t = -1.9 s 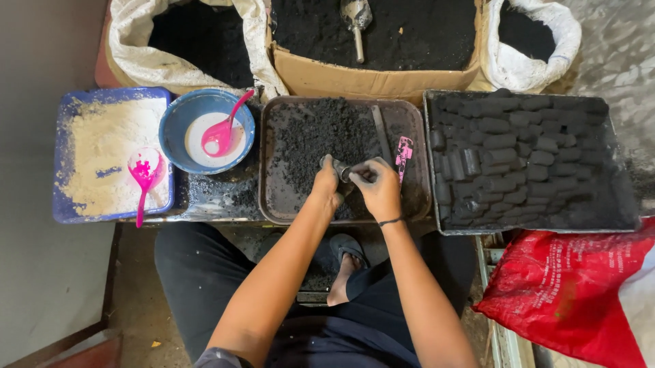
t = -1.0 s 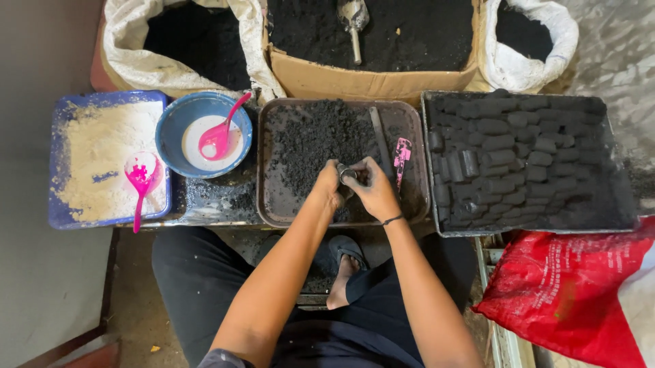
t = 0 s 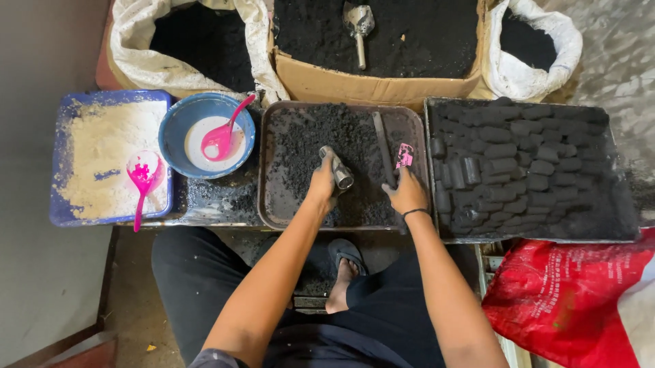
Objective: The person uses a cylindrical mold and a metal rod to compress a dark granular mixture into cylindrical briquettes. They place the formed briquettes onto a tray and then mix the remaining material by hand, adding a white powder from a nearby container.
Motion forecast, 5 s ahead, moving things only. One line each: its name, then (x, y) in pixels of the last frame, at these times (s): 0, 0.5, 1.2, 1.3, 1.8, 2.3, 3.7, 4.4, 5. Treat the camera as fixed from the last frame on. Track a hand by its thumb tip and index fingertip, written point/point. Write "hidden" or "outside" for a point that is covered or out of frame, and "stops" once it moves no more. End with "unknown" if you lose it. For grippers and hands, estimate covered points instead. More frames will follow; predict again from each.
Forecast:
metal cylindrical mold: (338, 170) (338, 161) (349, 152) (353, 152) (366, 145) (378, 155) (357, 155) (327, 114) (327, 114)
long dark metal rod: (389, 170) (396, 171) (415, 211) (408, 247) (394, 256) (395, 264) (396, 257) (415, 153) (421, 160)
dark cylindrical briquette: hidden hidden hidden hidden hidden hidden (380, 156) (380, 156) (389, 147)
left hand: (333, 151)/(337, 166) (349, 172)/(337, 153) (344, 126)/(346, 135) (344, 126)/(348, 136) (358, 128)/(362, 139) (373, 149)/(371, 154) (350, 142)/(340, 149) (365, 164)/(355, 141) (382, 163)/(370, 156)
right hand: (385, 186)/(395, 175) (393, 171)/(391, 159) (412, 170)/(404, 181) (401, 195)/(389, 215) (385, 216)/(373, 232) (384, 213)/(376, 233) (366, 222)/(366, 231) (411, 170)/(409, 150) (399, 191)/(408, 185)

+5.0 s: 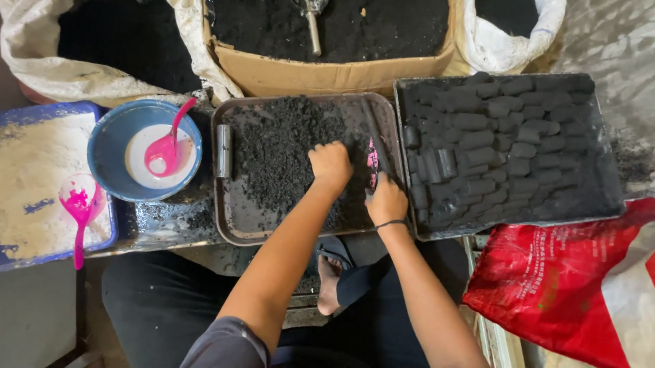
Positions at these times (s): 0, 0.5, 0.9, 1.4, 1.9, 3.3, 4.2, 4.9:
pink plastic cutter: (372, 166) (373, 166) (374, 165) (373, 165) (377, 172) (352, 146) (348, 146) (347, 145)
dark cylindrical briquette: (350, 148) (357, 140) (354, 140) (342, 127) (347, 143) (358, 144) stops
left hand: (349, 161)/(335, 154) (360, 144)/(356, 144) (354, 141)/(351, 141) (340, 158)/(341, 135) (336, 159)/(331, 133) (341, 158)/(342, 139) stops
right hand: (369, 191)/(378, 184) (366, 189)/(379, 180) (369, 189)/(379, 185) (363, 186)/(369, 193) (376, 190)/(376, 191) (355, 164)/(358, 166) stops

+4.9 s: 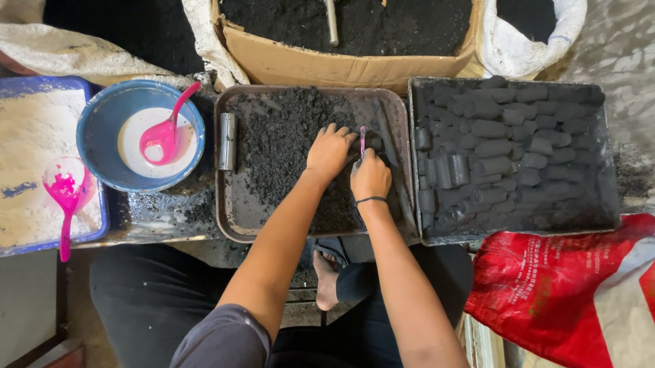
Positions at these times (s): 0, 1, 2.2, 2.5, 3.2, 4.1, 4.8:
pink plastic cutter: (362, 145) (363, 144) (362, 148) (362, 150) (365, 171) (381, 207) (381, 207)
right hand: (362, 163)/(365, 162) (361, 161)/(364, 160) (361, 165)/(364, 165) (361, 168)/(364, 168) (364, 182)/(367, 184) (374, 156)/(385, 140) (371, 149)/(371, 131)

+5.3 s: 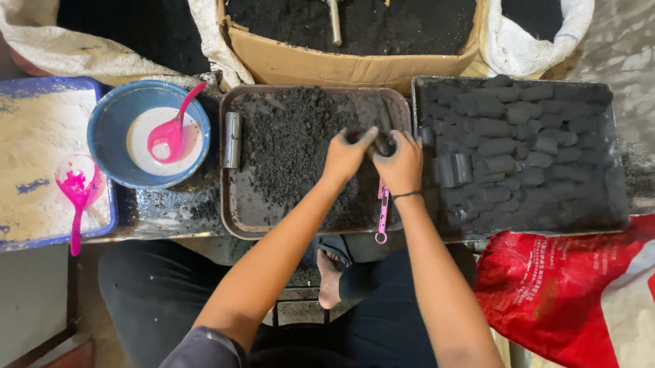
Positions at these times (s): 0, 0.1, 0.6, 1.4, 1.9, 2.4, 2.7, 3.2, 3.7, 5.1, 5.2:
dark cylindrical briquette: (384, 145) (383, 149) (376, 173) (370, 178) (372, 182) (382, 177) (419, 152) hidden hidden (442, 138) (442, 138)
dark cylindrical briquette: hidden hidden hidden hidden (354, 155) (354, 155) hidden hidden hidden (374, 167) (372, 166)
left hand: (379, 130)/(368, 133) (392, 138)/(380, 142) (382, 170)/(371, 162) (369, 167)/(361, 169) (386, 181)/(374, 172) (401, 184)/(385, 173) (395, 153)/(385, 152) (359, 169)/(354, 141) (349, 150)/(347, 137) (380, 157)/(370, 153) (384, 152)/(371, 154)
right hand: (376, 149)/(385, 140) (378, 151)/(385, 149) (360, 190)/(375, 155) (359, 192)/(371, 164) (365, 197)/(370, 167) (379, 200)/(387, 168) (412, 171)/(421, 139) (445, 141)/(429, 118) (439, 146)/(427, 113) (362, 175)/(371, 150) (362, 177)/(371, 148)

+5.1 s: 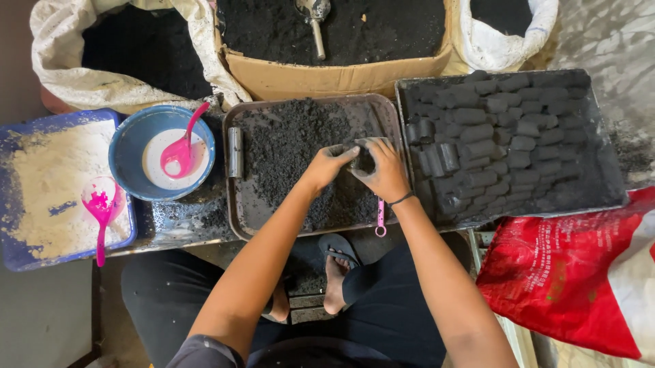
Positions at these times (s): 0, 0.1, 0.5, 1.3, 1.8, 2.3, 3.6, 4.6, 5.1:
dark cylindrical briquette: (363, 159) (361, 159) (364, 161) (364, 170) (493, 176) (490, 179) hidden hidden hidden
left hand: (366, 148)/(358, 148) (367, 141)/(359, 148) (368, 154)/(355, 152) (374, 161)/(354, 157) (333, 161)/(323, 157) (340, 162)/(325, 162) (325, 195)/(295, 155) (315, 180)/(305, 156) (310, 173)/(305, 166)
right hand: (353, 169)/(359, 144) (354, 170)/(358, 143) (354, 168)/(360, 147) (351, 179)/(361, 154) (473, 173)/(505, 165) (470, 172)/(502, 165) (360, 181)/(358, 166) (321, 166)/(324, 158) (320, 161)/(325, 153)

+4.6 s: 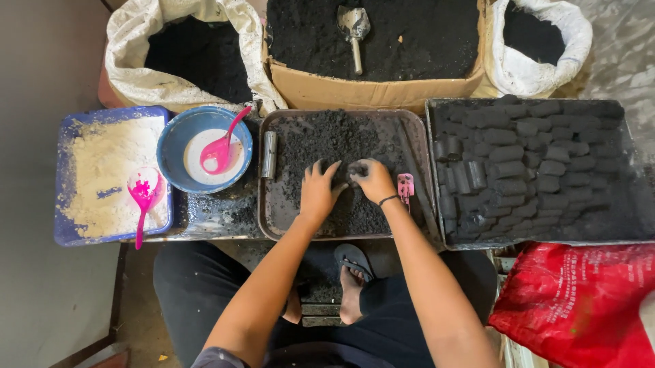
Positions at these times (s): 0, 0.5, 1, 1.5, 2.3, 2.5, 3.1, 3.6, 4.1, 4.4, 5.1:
left hand: (344, 185)/(337, 162) (339, 180)/(334, 173) (329, 209)/(312, 157) (343, 196)/(321, 160) (338, 165)/(316, 138) (338, 136)/(316, 115) (348, 168)/(329, 125) (329, 209)/(315, 148) (345, 193)/(326, 142) (345, 192)/(327, 145) (342, 190)/(331, 157)
right hand: (352, 173)/(354, 165) (350, 168)/(356, 161) (363, 171)/(383, 154) (340, 192)/(360, 166) (359, 151)/(369, 142) (354, 134)/(368, 124) (333, 139)/(333, 126) (352, 193)/(366, 141) (329, 184)/(347, 139) (331, 182)/(346, 142) (337, 182)/(345, 149)

